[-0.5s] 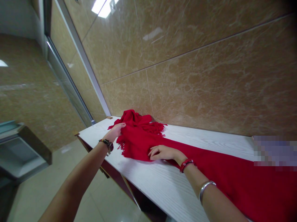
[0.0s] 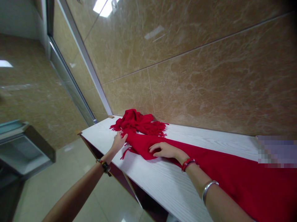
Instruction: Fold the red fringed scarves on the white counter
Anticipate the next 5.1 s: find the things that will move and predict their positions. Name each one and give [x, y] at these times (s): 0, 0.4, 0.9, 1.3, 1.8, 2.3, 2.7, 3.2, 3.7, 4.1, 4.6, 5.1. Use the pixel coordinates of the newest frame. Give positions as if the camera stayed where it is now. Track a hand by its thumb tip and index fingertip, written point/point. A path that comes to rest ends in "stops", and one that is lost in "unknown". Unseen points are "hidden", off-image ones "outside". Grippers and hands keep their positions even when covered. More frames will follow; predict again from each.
long red fringed scarf: [200, 159] [184, 158] [183, 155] [178, 156] [210, 161] [206, 151] [203, 150] [194, 146] [191, 146] [198, 151] [202, 151] [198, 151]
left hand: [129, 135]/[127, 133] [137, 143]/[137, 138] [137, 135]/[133, 126] [159, 146]/[160, 133] [181, 155]/[191, 157] [240, 184]/[243, 185] [240, 181]/[239, 181] [226, 172]/[228, 174] [219, 164]/[224, 167] [210, 158]/[215, 160] [202, 154]/[204, 155] [190, 149]/[193, 149]
right hand: [154, 156]/[148, 154] [173, 141]/[171, 138] [176, 137]/[174, 131] [188, 179]/[179, 155] outside/[258, 190] [283, 198]/[273, 198] [244, 185]/[237, 181] [234, 177]/[230, 174] [225, 171]/[221, 166] [228, 167]/[227, 166] [227, 163]/[226, 164] [214, 158]/[213, 159]

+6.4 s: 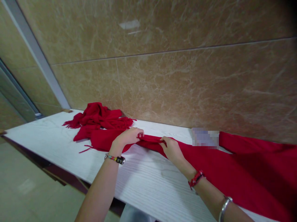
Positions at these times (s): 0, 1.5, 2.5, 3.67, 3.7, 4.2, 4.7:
long red fringed scarf: [155, 143] [159, 151] [162, 150] [156, 152] [156, 153] [152, 162] [146, 157]
left hand: [138, 139]/[142, 139] [83, 136]/[90, 129] [104, 160]/[105, 138] [71, 139]/[83, 138] [70, 143]/[82, 143] [71, 142]/[69, 139] [72, 151]/[72, 147]
right hand: [160, 143]/[158, 143] [146, 164]/[146, 167] [148, 153]/[145, 154] [126, 160]/[125, 163] [125, 163]/[123, 166] [103, 134]/[104, 135] [88, 130]/[89, 129]

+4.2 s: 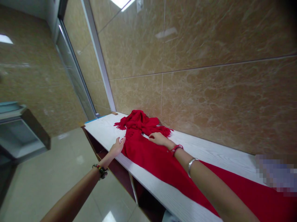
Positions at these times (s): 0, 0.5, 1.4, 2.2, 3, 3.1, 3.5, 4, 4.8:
long red fringed scarf: [195, 179] [186, 170] [189, 172] [192, 174] stops
left hand: [124, 140]/[122, 137] [125, 148]/[124, 144] [125, 146]/[121, 137] [187, 177]/[195, 166] [203, 191]/[214, 182] [191, 184]/[201, 174] [220, 203]/[224, 183] [238, 206]/[238, 187] outside
right hand: [149, 139]/[148, 140] [135, 132]/[135, 131] [135, 129]/[132, 124] [246, 205]/[232, 183] outside/[257, 198] outside/[259, 199] [247, 213]/[234, 186] [268, 219]/[256, 191] outside

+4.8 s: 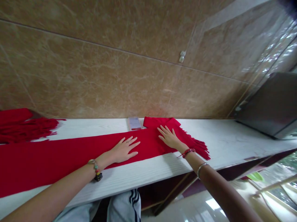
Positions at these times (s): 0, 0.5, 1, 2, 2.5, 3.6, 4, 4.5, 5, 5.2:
long red fringed scarf: [95, 153] [95, 153] [95, 153] [101, 153] [107, 149] [109, 149] [108, 149] [106, 151] [103, 152] [100, 152]
left hand: [138, 153]/[141, 143] [134, 156]/[138, 145] [132, 152]/[136, 142] [148, 155]/[150, 154] [153, 154]/[155, 154] [153, 156]/[153, 156] [148, 156]/[149, 156] [142, 154]/[144, 156] [139, 154]/[141, 156] [138, 155]/[141, 157]
right hand: [159, 136]/[157, 128] [169, 132]/[168, 125] [160, 148]/[155, 139] [168, 152]/[162, 150] [167, 149]/[166, 152] [162, 150]/[163, 153] [159, 151]/[158, 153] [153, 155]/[152, 153] [149, 156]/[149, 155] [148, 155]/[150, 158]

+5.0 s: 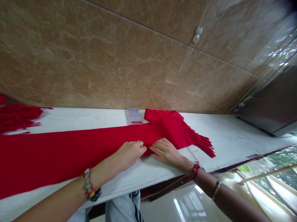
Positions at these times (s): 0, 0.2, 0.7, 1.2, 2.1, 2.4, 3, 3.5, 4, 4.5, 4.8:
long red fringed scarf: [95, 149] [92, 150] [87, 151] [93, 156] [78, 154] [74, 156] [72, 157] [69, 158] [66, 159] [67, 158] [67, 156]
left hand: [139, 151]/[142, 153] [138, 152]/[142, 154] [134, 153]/[138, 156] [124, 129]/[124, 128] [120, 164]/[125, 157] [122, 161]/[127, 157] [120, 158]/[122, 159] [112, 164]/[113, 165] [108, 164]/[109, 169] [108, 165]/[111, 168] [109, 170]/[114, 167]
right hand: [151, 153]/[151, 152] [149, 152]/[151, 156] [145, 155]/[147, 157] [139, 158]/[140, 160] [138, 157]/[138, 159] [134, 156]/[135, 160] [131, 158]/[134, 163] [126, 163]/[127, 164] [123, 163]/[125, 164] [122, 166]/[122, 166] [127, 163]/[127, 164]

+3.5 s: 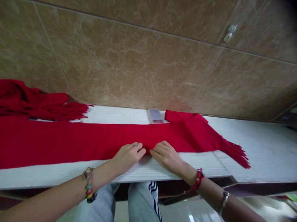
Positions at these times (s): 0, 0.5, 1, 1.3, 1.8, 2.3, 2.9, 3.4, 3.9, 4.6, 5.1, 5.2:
long red fringed scarf: [110, 142] [109, 142] [109, 141] [109, 140] [115, 144] [119, 143] [131, 136] [169, 133] [167, 142] [156, 140] [153, 140] [153, 140]
left hand: [140, 153]/[140, 154] [137, 152]/[137, 156] [136, 153]/[138, 156] [137, 157]/[141, 155] [144, 123]/[145, 122] [146, 126]/[145, 127] [156, 113]/[153, 115] [202, 101]/[200, 103] [203, 118]/[201, 120] [198, 133]/[197, 125] [155, 137]/[155, 126] [154, 138]/[154, 128]
right hand: [152, 153]/[152, 155] [150, 153]/[150, 154] [149, 155]/[148, 156] [153, 154]/[152, 155] [152, 152]/[151, 155] [153, 153]/[153, 156] [169, 143]/[166, 144] [244, 126]/[238, 132] [228, 141]/[227, 146] [229, 138]/[225, 142] [193, 132]/[192, 123] [194, 132]/[193, 124]

